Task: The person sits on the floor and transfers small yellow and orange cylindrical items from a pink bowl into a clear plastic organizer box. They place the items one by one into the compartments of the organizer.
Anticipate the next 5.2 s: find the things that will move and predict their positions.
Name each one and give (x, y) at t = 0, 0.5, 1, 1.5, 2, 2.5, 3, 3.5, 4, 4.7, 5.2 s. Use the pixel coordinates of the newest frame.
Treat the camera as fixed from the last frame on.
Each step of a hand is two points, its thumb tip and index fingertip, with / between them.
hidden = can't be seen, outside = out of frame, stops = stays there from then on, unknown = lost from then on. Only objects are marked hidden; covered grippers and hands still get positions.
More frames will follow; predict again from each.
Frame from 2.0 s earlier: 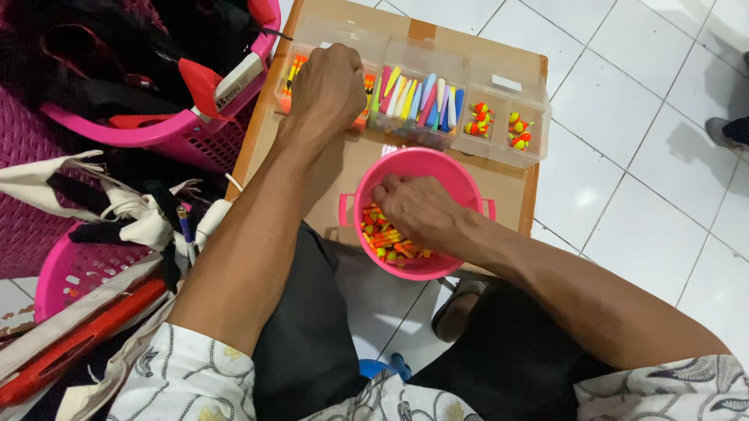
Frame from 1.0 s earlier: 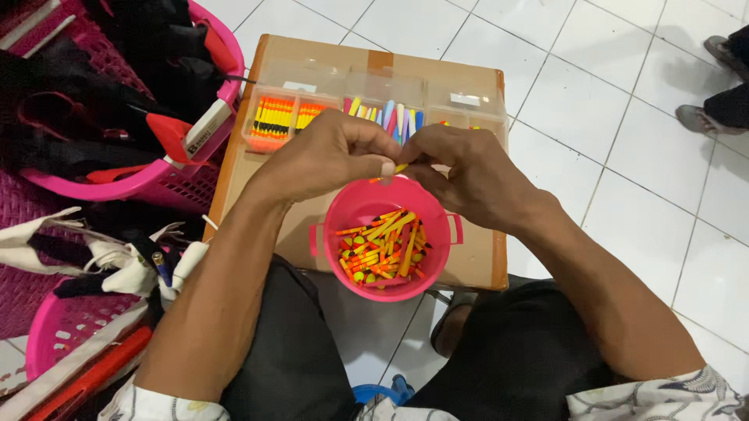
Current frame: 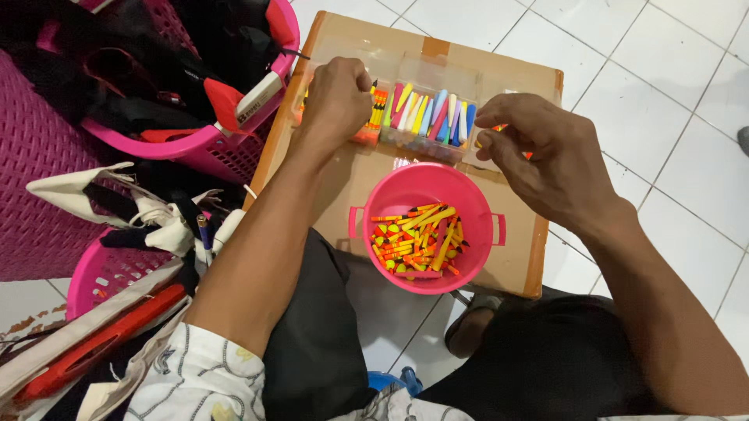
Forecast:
yellow and orange stick float: hidden hidden hidden hidden hidden hidden hidden hidden (422, 186) (400, 110) hidden
left hand: (358, 91)/(363, 99) (355, 101)/(368, 100) (352, 112)/(364, 111) (370, 117)/(362, 106) (371, 113)/(363, 109) (357, 89)/(361, 90) (350, 78)/(349, 87) (353, 76)/(343, 92) (420, 136)/(422, 154) (387, 119)/(394, 129) (321, 83)/(322, 89)
right hand: (483, 136)/(481, 128) (492, 132)/(489, 133) (497, 135)/(496, 133) (494, 138)/(497, 129) (493, 138)/(490, 132) (413, 228)/(404, 219) (392, 232)/(384, 214) (397, 222)/(393, 210) (437, 183)/(432, 169) (397, 96)/(405, 98) (364, 74)/(356, 81)

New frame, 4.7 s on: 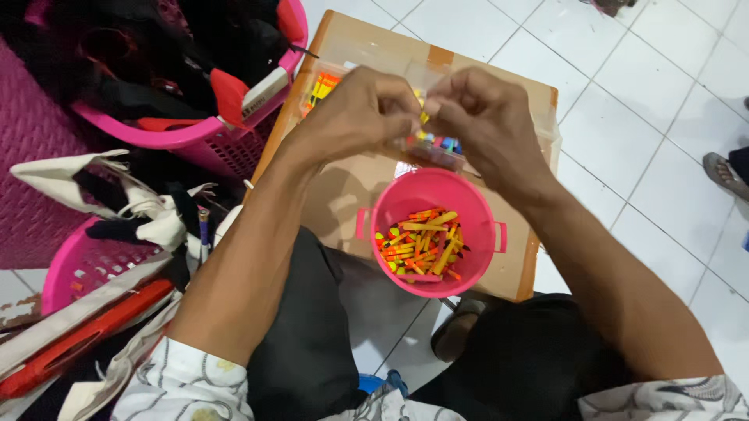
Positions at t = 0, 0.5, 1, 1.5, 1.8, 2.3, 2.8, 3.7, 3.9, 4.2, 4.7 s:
left hand: (408, 124)/(414, 133) (335, 83)/(335, 89) (330, 114)/(339, 107) (330, 113)/(337, 113) (330, 112)/(339, 108) (334, 112)/(336, 114) (325, 109)/(335, 112) (333, 103)/(333, 113) (344, 101)/(341, 115) (375, 129)/(387, 113) (372, 128)/(382, 120)
right hand: (424, 103)/(429, 105) (380, 78)/(372, 84) (374, 99)/(363, 100) (372, 100)/(359, 105) (376, 111)/(367, 115) (374, 117)/(366, 118) (383, 190)/(424, 205) (412, 228)/(409, 222) (407, 226)/(405, 212) (415, 215)/(410, 208) (422, 214)/(415, 210)

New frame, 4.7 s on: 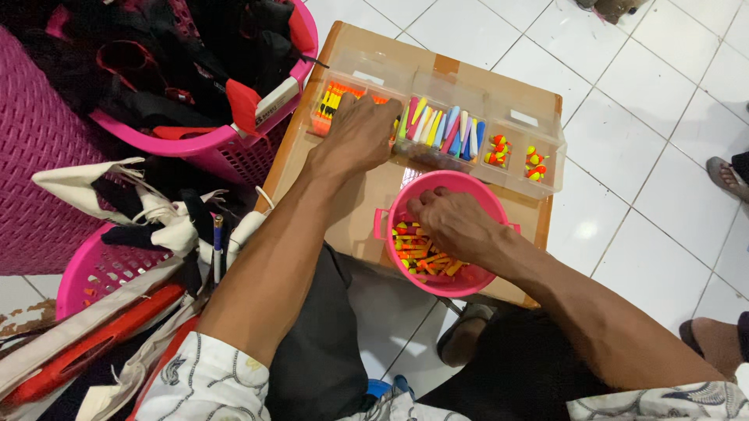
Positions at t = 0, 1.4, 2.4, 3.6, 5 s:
yellow and orange stick float: hidden (437, 116) (376, 104) hidden hidden
left hand: (381, 135)/(391, 127) (438, 112)/(433, 114) (363, 80)/(371, 96) (346, 76)/(340, 97) (351, 87)/(346, 102)
right hand: (430, 219)/(423, 215) (441, 117)/(443, 126) (384, 80)/(382, 80) (392, 126)/(382, 107) (410, 108)/(391, 109)

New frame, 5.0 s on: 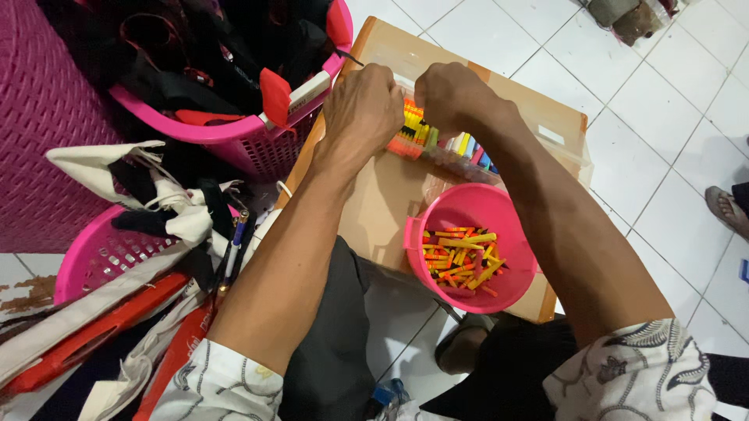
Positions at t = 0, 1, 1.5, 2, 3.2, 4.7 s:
right hand: (448, 115)/(427, 114) (447, 128)/(434, 123) (447, 111)/(427, 111) (445, 96)/(424, 108) (436, 87)/(410, 95) (444, 145)/(446, 146)

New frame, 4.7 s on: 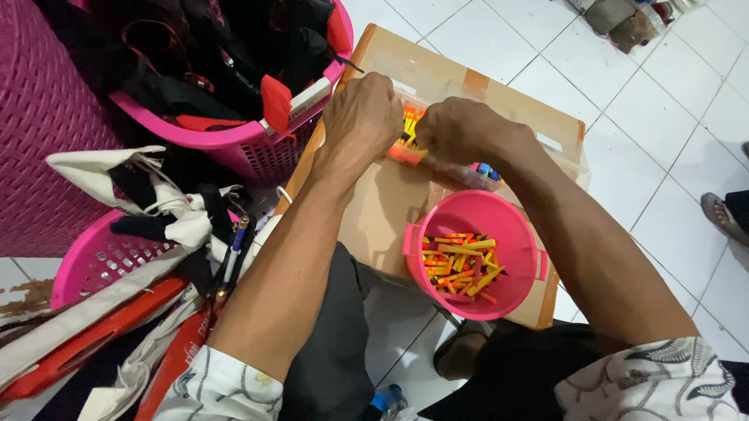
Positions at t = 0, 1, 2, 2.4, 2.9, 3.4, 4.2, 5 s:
right hand: (444, 152)/(446, 153) (429, 118)/(415, 120) (436, 117)/(420, 121) (435, 126)/(414, 135) (440, 128)/(413, 137) (438, 126)/(421, 118) (435, 130)/(397, 139) (436, 119)/(433, 125)

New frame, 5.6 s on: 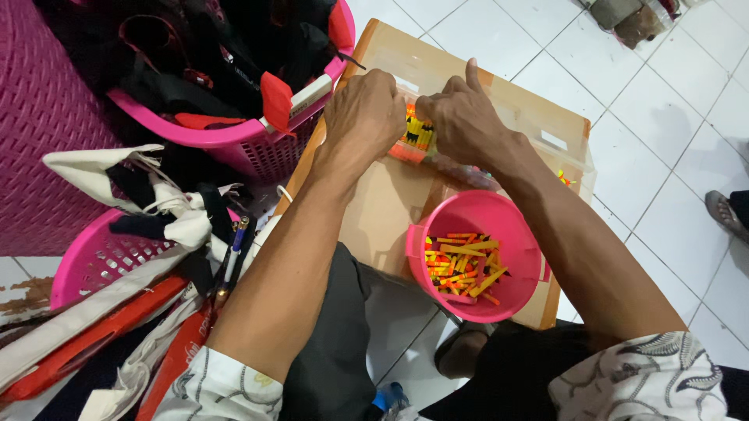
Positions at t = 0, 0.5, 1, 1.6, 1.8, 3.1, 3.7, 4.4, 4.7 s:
right hand: (447, 120)/(432, 120) (437, 123)/(417, 122) (442, 134)/(421, 141) (419, 150)/(405, 145) (419, 150)/(399, 143) (447, 131)/(414, 132) (432, 129)/(415, 122) (443, 152)/(448, 161) (477, 261)/(449, 244)

